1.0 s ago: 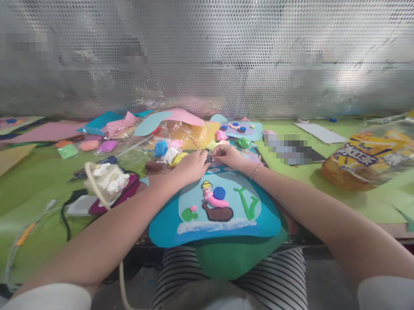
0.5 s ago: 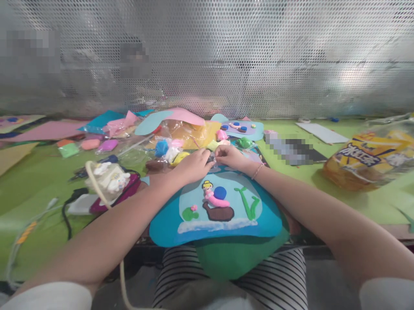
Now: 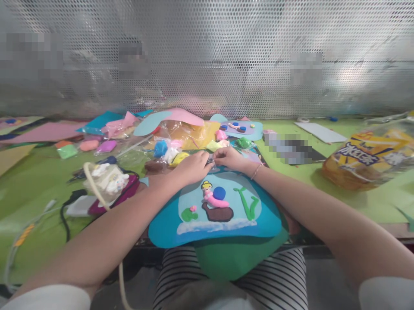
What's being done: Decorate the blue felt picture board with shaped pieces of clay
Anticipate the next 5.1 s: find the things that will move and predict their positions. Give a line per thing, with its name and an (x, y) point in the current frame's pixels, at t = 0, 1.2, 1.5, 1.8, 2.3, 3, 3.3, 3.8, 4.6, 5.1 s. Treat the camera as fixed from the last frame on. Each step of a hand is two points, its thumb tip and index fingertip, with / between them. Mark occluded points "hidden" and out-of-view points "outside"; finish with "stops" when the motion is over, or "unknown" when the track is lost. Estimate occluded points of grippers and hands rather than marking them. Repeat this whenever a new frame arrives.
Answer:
left hand: (212, 164)/(208, 163) (212, 165)/(207, 163) (212, 166)/(208, 163) (213, 167)/(208, 164) (213, 169)/(208, 165) (213, 169)/(208, 166) stops

